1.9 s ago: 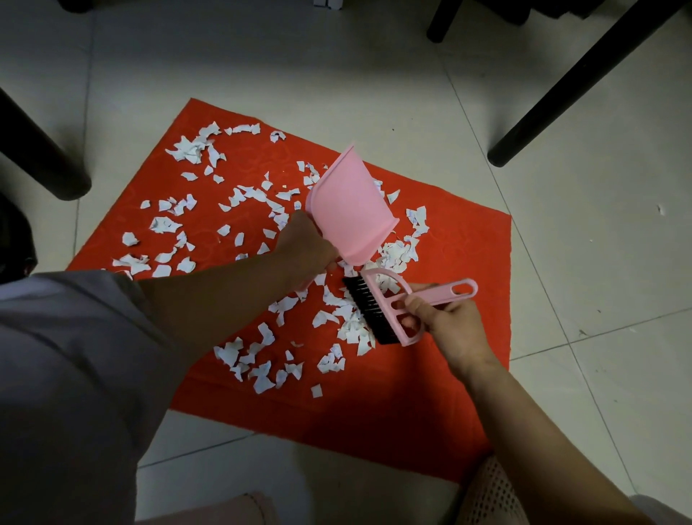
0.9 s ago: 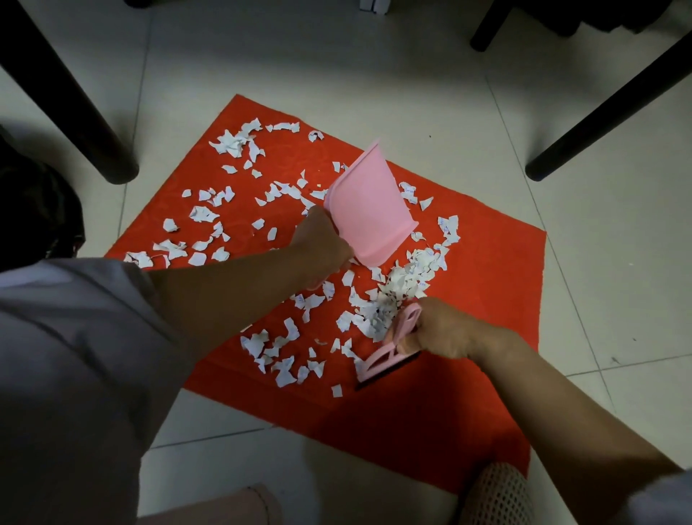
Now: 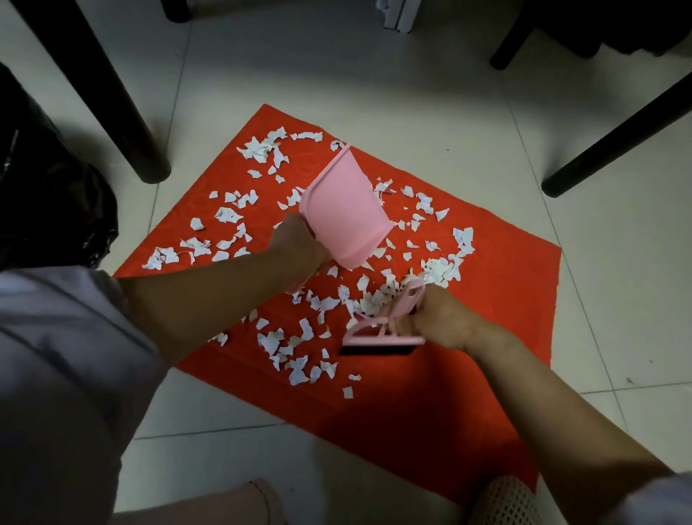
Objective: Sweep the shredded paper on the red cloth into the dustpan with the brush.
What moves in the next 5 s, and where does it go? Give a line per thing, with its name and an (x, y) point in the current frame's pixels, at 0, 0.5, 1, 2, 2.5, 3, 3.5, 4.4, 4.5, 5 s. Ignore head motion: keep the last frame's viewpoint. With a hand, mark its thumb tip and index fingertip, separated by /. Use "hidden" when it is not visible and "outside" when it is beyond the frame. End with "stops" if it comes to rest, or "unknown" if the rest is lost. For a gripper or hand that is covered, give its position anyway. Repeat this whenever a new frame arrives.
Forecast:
pink plastic dustpan: (344, 211) (335, 210) (336, 215) (331, 214) (326, 213) (321, 213) (320, 214) (293, 212) (286, 212) (269, 211)
pink hand brush with black bristles: (386, 328) (389, 339) (382, 324) (366, 311) (364, 308) (350, 320) (343, 314) (325, 357) (321, 344) (299, 350)
white shredded paper scraps: (357, 290) (355, 293) (354, 293) (359, 282) (360, 278) stops
left hand: (329, 253)/(325, 228) (321, 254)/(314, 249) (324, 256)/(320, 230) (320, 254)/(316, 228) (313, 257)/(307, 237) (309, 256)/(298, 257) (310, 255)/(299, 231) (286, 253)/(279, 232) (279, 254)/(270, 235) (263, 254)/(251, 230)
right hand: (396, 324)/(385, 320) (398, 333)/(387, 330) (393, 321)/(384, 315) (377, 304)/(369, 303) (374, 297)/(363, 299) (359, 311)/(348, 304) (350, 295)/(347, 307) (327, 342)/(316, 344) (326, 326)/(318, 328) (301, 330)/(299, 340)

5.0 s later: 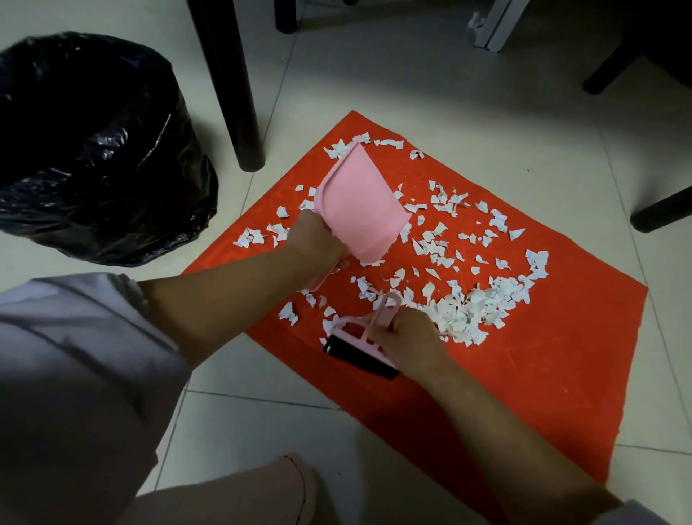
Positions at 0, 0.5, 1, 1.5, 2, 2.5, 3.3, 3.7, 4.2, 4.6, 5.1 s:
pink plastic dustpan: (359, 207) (354, 205) (352, 202) (348, 199) (321, 199) (288, 198) (261, 196) (259, 199) (258, 199) (244, 191) (224, 188)
pink hand brush with black bristles: (365, 341) (352, 332) (357, 317) (360, 316) (353, 315) (357, 300) (304, 302) (343, 282) (355, 283) (347, 285) (308, 270)
white shredded paper scraps: (438, 279) (441, 278) (445, 275) (448, 276) (443, 278) (440, 273) (421, 273) (427, 273) (434, 274) (431, 275) (411, 268)
left hand: (348, 245)/(338, 222) (345, 243)/(331, 219) (344, 242)/(332, 221) (340, 245)/(326, 220) (314, 248)/(297, 224) (283, 247)/(268, 228) (258, 249)/(247, 235) (259, 250)/(249, 230) (257, 250)/(247, 236) (244, 242)/(240, 233) (226, 241)/(209, 224)
right hand: (371, 322)/(366, 332) (358, 310)/(348, 314) (364, 294)/(361, 305) (369, 292)/(362, 300) (360, 290)/(353, 304) (362, 274)/(362, 292) (307, 279)/(307, 282) (353, 260)/(347, 270) (363, 262)/(362, 272) (359, 262)/(357, 271) (316, 251)/(307, 243)

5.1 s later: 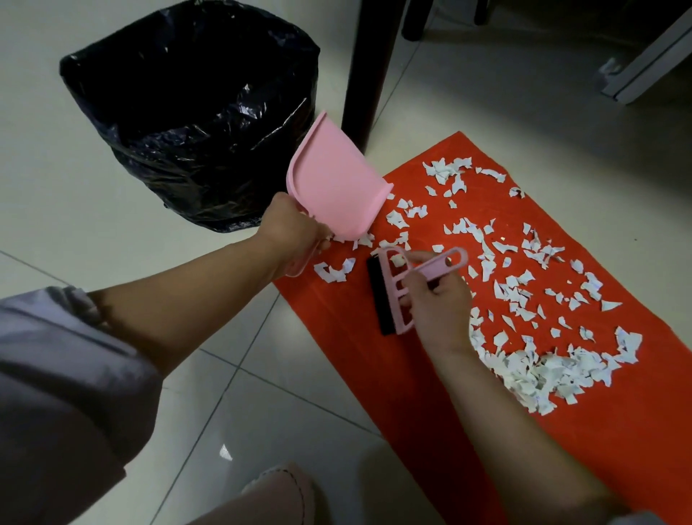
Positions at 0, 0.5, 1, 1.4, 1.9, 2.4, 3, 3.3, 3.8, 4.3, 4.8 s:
pink plastic dustpan: (335, 182) (316, 170) (320, 152) (325, 145) (328, 147) (338, 152) (340, 153) (344, 156) (356, 160) (373, 161) (382, 165)
pink hand brush with black bristles: (397, 287) (366, 271) (367, 255) (341, 239) (356, 221) (365, 221) (368, 223) (413, 229) (419, 239) (430, 249) (428, 268)
white shredded paper scraps: (516, 319) (495, 311) (494, 301) (492, 296) (491, 292) (492, 290) (494, 293) (500, 294) (504, 295) (512, 297) (519, 302)
left hand: (322, 235)/(308, 212) (301, 221)/(285, 200) (306, 200)/(285, 177) (309, 190)/(291, 170) (314, 191)/(295, 170) (324, 194)/(303, 173) (324, 196)/(306, 175) (325, 198)/(308, 177) (335, 202)/(320, 180) (348, 203)/(334, 180) (355, 207)/(343, 184)
right hand: (411, 270)/(403, 259) (374, 248)/(370, 256) (382, 233)/(373, 238) (356, 225)/(353, 224) (371, 215)/(364, 211) (385, 204)/(375, 210) (383, 216)/(376, 209) (431, 210)/(417, 216) (440, 216)/(425, 224) (454, 227)/(437, 235) (443, 242)/(430, 258)

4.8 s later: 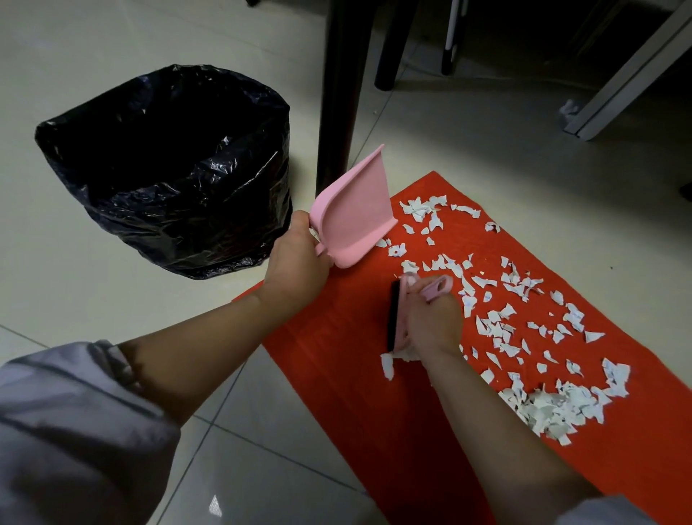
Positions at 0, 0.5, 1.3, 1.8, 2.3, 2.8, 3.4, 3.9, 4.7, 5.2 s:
pink plastic dustpan: (354, 211) (359, 216) (366, 216) (363, 212) (360, 210) (342, 201) (338, 201) (342, 200) (356, 200) (370, 181)
pink hand brush with black bristles: (405, 310) (400, 328) (413, 302) (424, 288) (431, 284) (402, 255) (401, 241) (406, 243) (416, 243) (425, 233)
white shredded paper scraps: (497, 342) (500, 346) (508, 345) (501, 341) (501, 341) (497, 328) (493, 312) (491, 311) (493, 309) (452, 331)
left hand: (329, 253)/(316, 230) (333, 259)/(320, 234) (342, 258)/(329, 236) (341, 250)/(328, 231) (340, 250)/(328, 232) (325, 245)/(317, 228) (323, 240)/(315, 226) (326, 239)/(316, 226) (337, 240)/(332, 224) (350, 217)/(343, 204)
right hand: (419, 283)/(407, 299) (413, 311)/(405, 313) (428, 294)/(423, 288) (445, 271)/(436, 274) (451, 270)/(443, 270) (418, 253)/(416, 243) (423, 230)/(414, 228) (428, 224)/(416, 225) (434, 230)/(422, 233) (447, 219)/(436, 220)

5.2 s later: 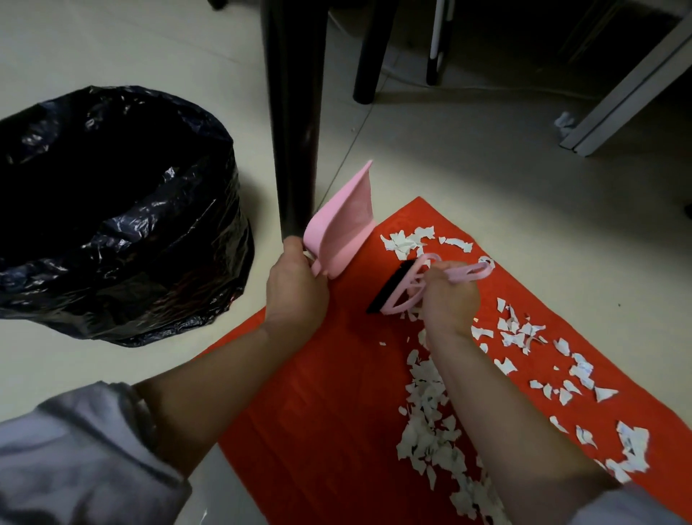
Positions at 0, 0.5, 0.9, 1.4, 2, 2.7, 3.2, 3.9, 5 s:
pink plastic dustpan: (341, 224) (359, 200) (377, 202) (377, 204) (365, 215) (364, 219) (384, 221) (398, 220) (410, 221)
pink hand brush with black bristles: (409, 284) (392, 246) (416, 250) (427, 233) (452, 253) (438, 256) (486, 256) (491, 259) (518, 243)
white shredded paper scraps: (443, 411) (439, 399) (444, 395) (448, 387) (454, 385) (456, 387) (469, 388) (476, 389) (479, 393)
left hand: (319, 267)/(308, 253) (339, 244)/(330, 232) (355, 245)/(350, 232) (356, 249)/(349, 233) (350, 257)/(337, 241) (351, 266)/(340, 249) (370, 270)/(361, 249) (382, 269)/(372, 247) (391, 268)/(382, 247)
right hand: (435, 267)/(422, 269) (404, 247)/(401, 235) (437, 246)/(431, 250) (442, 231)/(434, 232) (485, 238)/(468, 244) (459, 250)/(447, 248) (504, 243)/(499, 243) (512, 249)/(498, 240) (542, 230)/(534, 225)

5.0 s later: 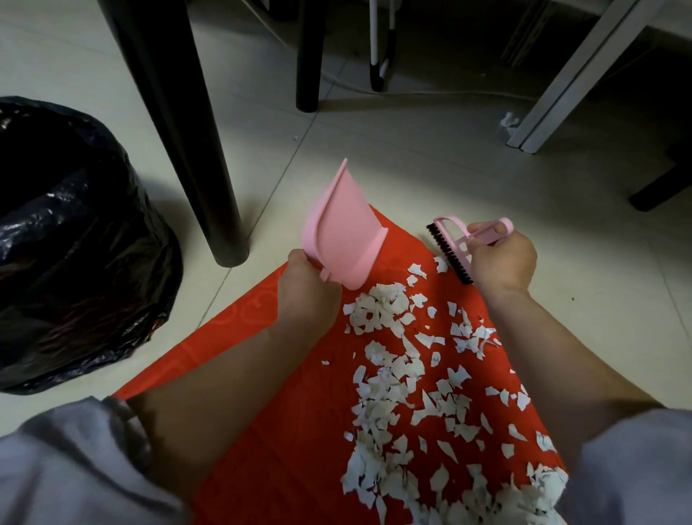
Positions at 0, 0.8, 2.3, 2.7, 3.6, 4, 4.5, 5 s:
pink plastic dustpan: (344, 229) (349, 233) (358, 232) (357, 233) (415, 234) (433, 263) (376, 252) (336, 252)
pink hand brush with black bristles: (458, 245) (454, 258) (451, 269) (440, 279) (505, 265) (509, 278) (476, 288) (453, 289)
white shredded paper scraps: (430, 409) (428, 411) (431, 411) (429, 413) (442, 414) (446, 427) (443, 433) (439, 436)
left hand: (328, 281)/(317, 259) (335, 286)/(322, 260) (342, 284)/(331, 259) (340, 284)/(333, 261) (382, 266)/(379, 244) (386, 288)/(390, 267) (351, 293)/(347, 277) (319, 295)/(315, 285)
right hand: (479, 230)/(472, 225) (471, 247)/(462, 246) (468, 250)/(461, 242) (451, 271)/(438, 265) (523, 262)/(515, 252) (529, 272)/(518, 263) (497, 275)/(485, 270) (469, 275)/(455, 271)

